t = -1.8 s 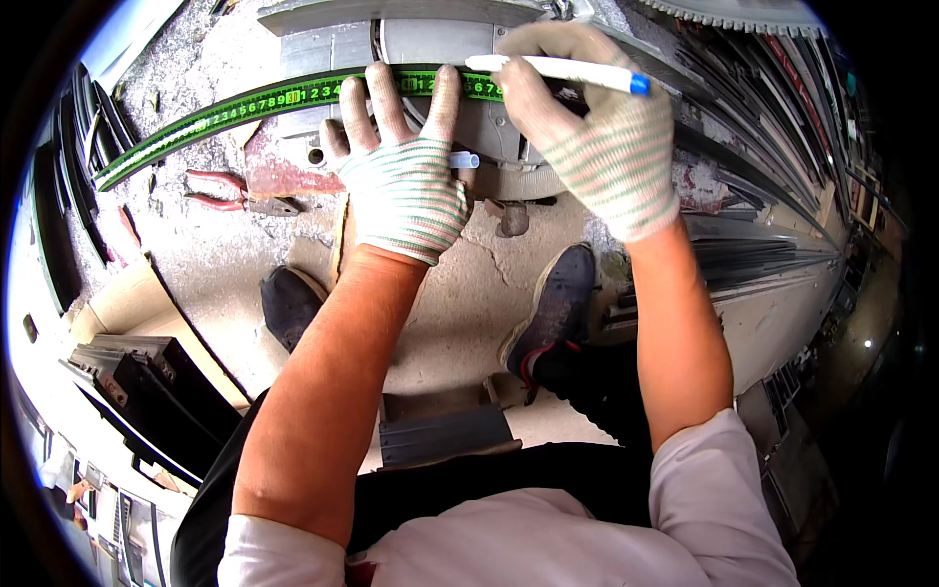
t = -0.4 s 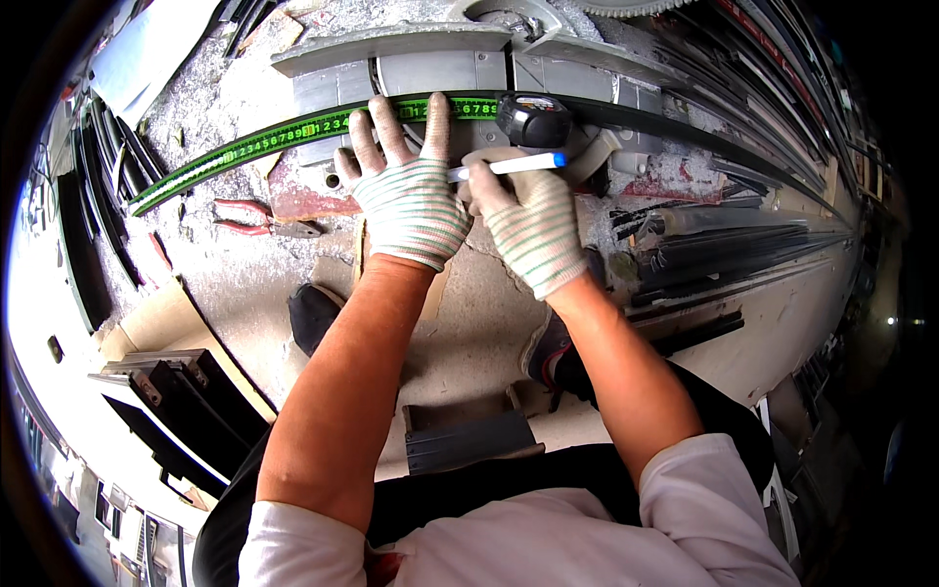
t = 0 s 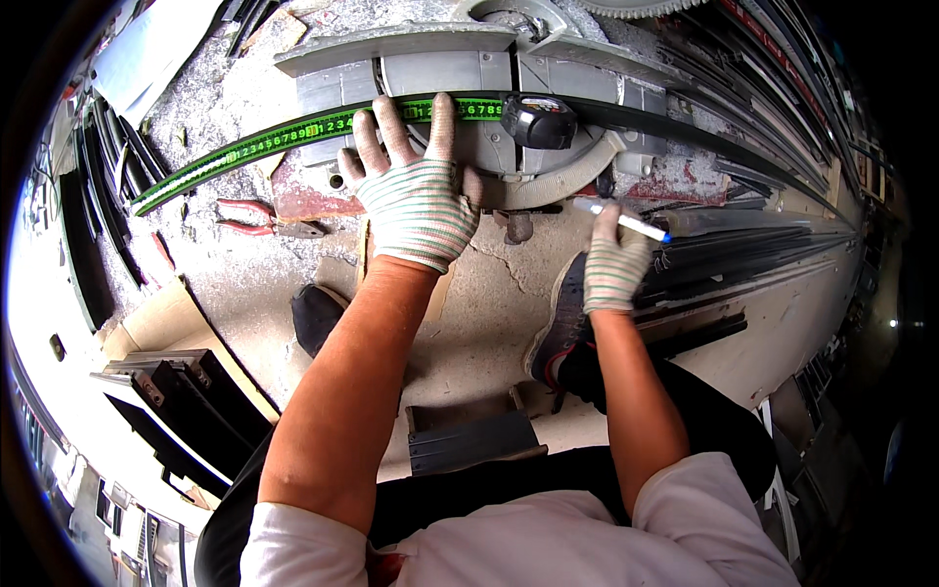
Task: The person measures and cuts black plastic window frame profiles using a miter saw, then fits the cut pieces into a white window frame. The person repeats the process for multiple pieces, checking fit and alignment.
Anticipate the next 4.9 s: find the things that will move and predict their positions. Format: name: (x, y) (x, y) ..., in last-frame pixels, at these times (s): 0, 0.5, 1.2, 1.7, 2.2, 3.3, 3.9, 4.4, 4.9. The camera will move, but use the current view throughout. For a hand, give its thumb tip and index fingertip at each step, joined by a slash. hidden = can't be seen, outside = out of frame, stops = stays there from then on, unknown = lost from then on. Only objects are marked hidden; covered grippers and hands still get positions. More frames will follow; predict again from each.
white marker with blue end: (625, 222) (569, 245) hidden hidden (565, 228) stops
black tape measure with green blade: (537, 120) (537, 119) (517, 123) (469, 232) (441, 267) (451, 268) stops
long black frame profile: (602, 114) (595, 113) (620, 119) (567, 109) (566, 108) (578, 76) (574, 75) (582, 77) (586, 78)
left hand: (462, 171)/(447, 98) (460, 171)/(444, 98) (460, 170)/(444, 99) (292, 104)/(265, 86) (244, 164)/(225, 156) (311, 104)/(279, 96) (321, 102)/(284, 89) stops
right hand: (610, 205)/(601, 212) (547, 234)/(541, 240) (503, 141)/(520, 96) (468, 250)/(471, 208) (445, 284)/(455, 264) (646, 102)/(691, 74) (639, 104)/(670, 62) stops

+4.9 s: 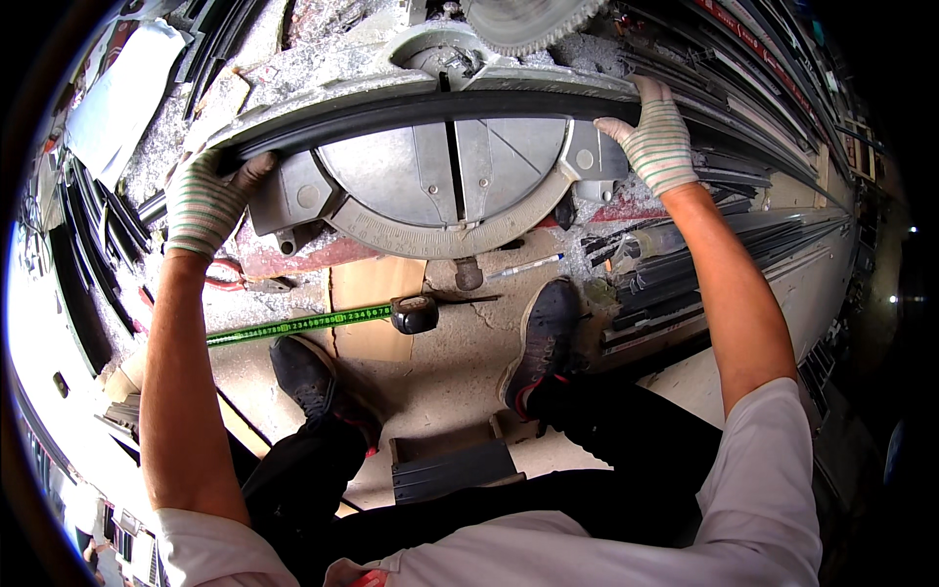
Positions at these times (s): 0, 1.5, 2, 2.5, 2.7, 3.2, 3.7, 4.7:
long black frame profile: (536, 104) (538, 104) (543, 104) (440, 106) (434, 105) stops
right hand: (599, 122)/(631, 73) (661, 68)/(680, 55) unknown

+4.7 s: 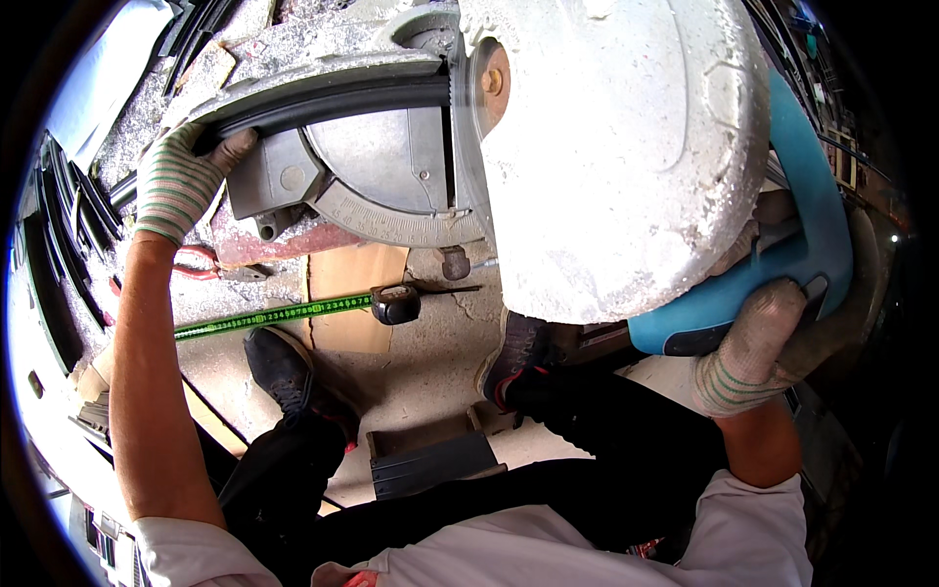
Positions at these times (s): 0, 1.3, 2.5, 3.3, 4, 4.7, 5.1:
long black frame profile: (423, 91) (422, 92) (422, 93) (424, 92) (839, 242) stops
right hand: (809, 305)/(857, 193) (795, 301)/(879, 226) (794, 289)/(846, 181) (770, 272)/(847, 194) (744, 268)/(834, 209) (730, 263)/(811, 195) (726, 260)/(798, 189)

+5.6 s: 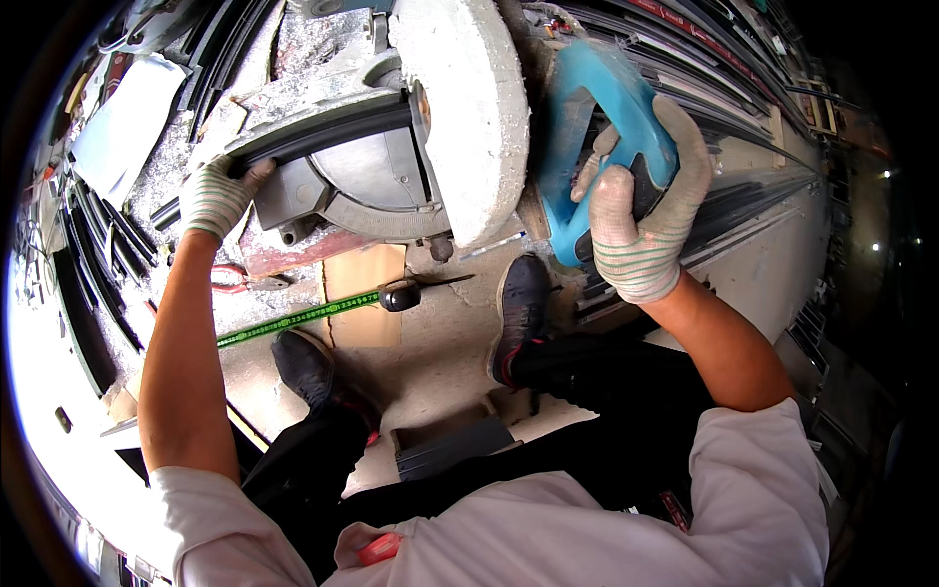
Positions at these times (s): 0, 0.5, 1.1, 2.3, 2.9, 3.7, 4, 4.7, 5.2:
long black frame profile: (734, 132) (734, 132) (734, 132) (734, 132) (734, 132) (734, 132) (660, 125) (640, 137) (686, 165)
short black frame profile: (305, 138) (306, 134) (307, 134) (305, 136) (287, 212) (371, 280) (381, 291) (377, 264) (319, 252)
left hand: (267, 168)/(242, 159) (269, 167)/(243, 158) (269, 167)/(244, 158) (272, 164)/(242, 161) (253, 242)/(238, 239) (327, 320)/(316, 292) (331, 324)/(328, 296) (374, 326)/(352, 302) (399, 318)/(380, 308)
right hand: (605, 168)/(650, 98) (599, 173)/(648, 109) (591, 184)/(641, 120) (635, 94)/(657, 36) unknown

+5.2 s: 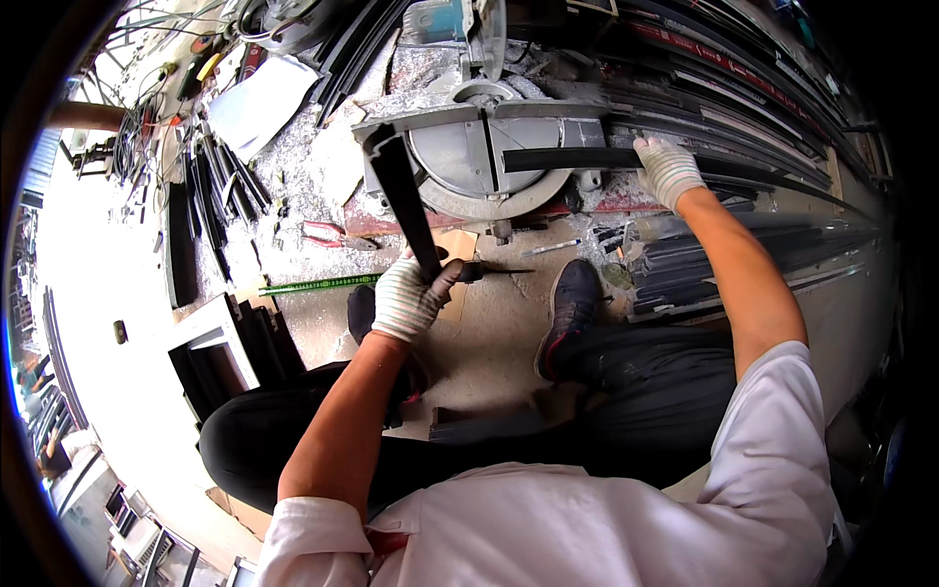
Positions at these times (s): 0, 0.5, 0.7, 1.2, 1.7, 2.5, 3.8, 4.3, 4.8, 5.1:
long black frame profile: (704, 166) (743, 213) (749, 231) (735, 262) (721, 262) (710, 257) (682, 239) (695, 229) (717, 222) (715, 221)
short black frame profile: (408, 205) (449, 230) (448, 260) (481, 269) (530, 258) (548, 279) (490, 244) (562, 233) (556, 221) (563, 222)
left hand: (459, 265)/(447, 262) (472, 282)/(459, 277) (474, 300)/(450, 296) (498, 270)/(486, 297) (544, 260)/(516, 281) (548, 317)/(517, 303) (539, 251)/(541, 219) (518, 247)/(524, 231) (455, 188)/(491, 206) (460, 198)/(510, 215)
right hand: (646, 170)/(644, 152) (667, 217)/(669, 194) (673, 235)/(675, 212) (666, 272)/(663, 255) (650, 281)/(642, 263) (637, 273)/(621, 245) (596, 260)/(596, 223) (623, 241)/(628, 217) (640, 231)/(648, 209) (643, 232)/(650, 209)

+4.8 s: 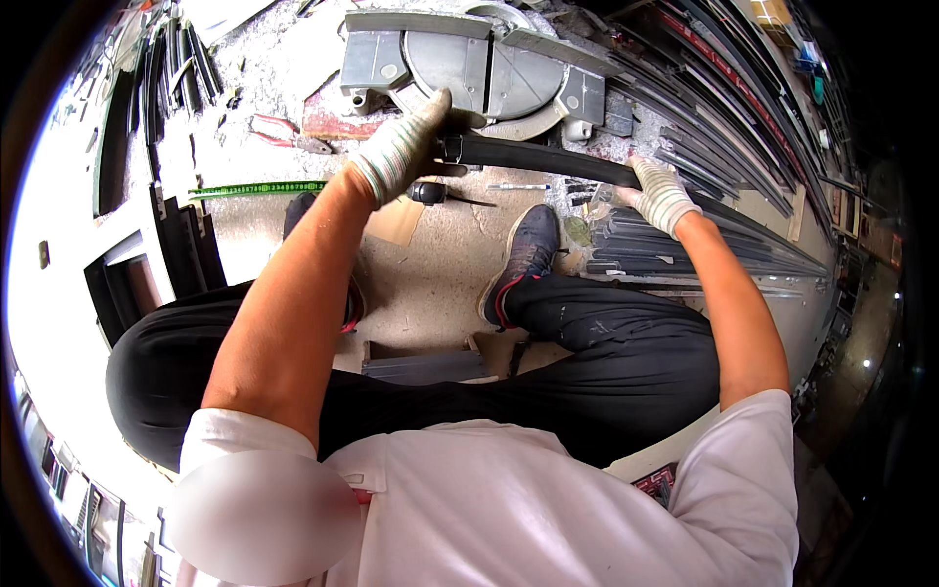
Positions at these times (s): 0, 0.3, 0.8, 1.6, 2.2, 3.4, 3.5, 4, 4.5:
long black frame profile: (701, 204) (700, 203) (701, 202) (699, 202) (699, 202) (711, 189) (700, 183) (705, 168) (714, 165)
short black frame profile: (543, 157) (549, 159) (552, 160) (551, 161) (546, 163) (544, 136) (530, 133) (520, 100) (530, 90)
left hand: (453, 92)/(480, 123) (452, 106)/(499, 138) (448, 105)/(508, 139) (446, 117)/(499, 143) (458, 109)/(499, 143) (432, 122)/(428, 109) (416, 121)/(413, 107) (382, 28)/(417, 78) (380, 53)/(429, 84)
right hand: (620, 191)/(630, 172) (622, 192)/(633, 173) (624, 191)/(634, 170) (623, 193)/(633, 169) (619, 194)/(629, 171) (606, 169)/(614, 146) (601, 166)/(610, 144) (631, 151)/(636, 126) (644, 143)/(646, 121)

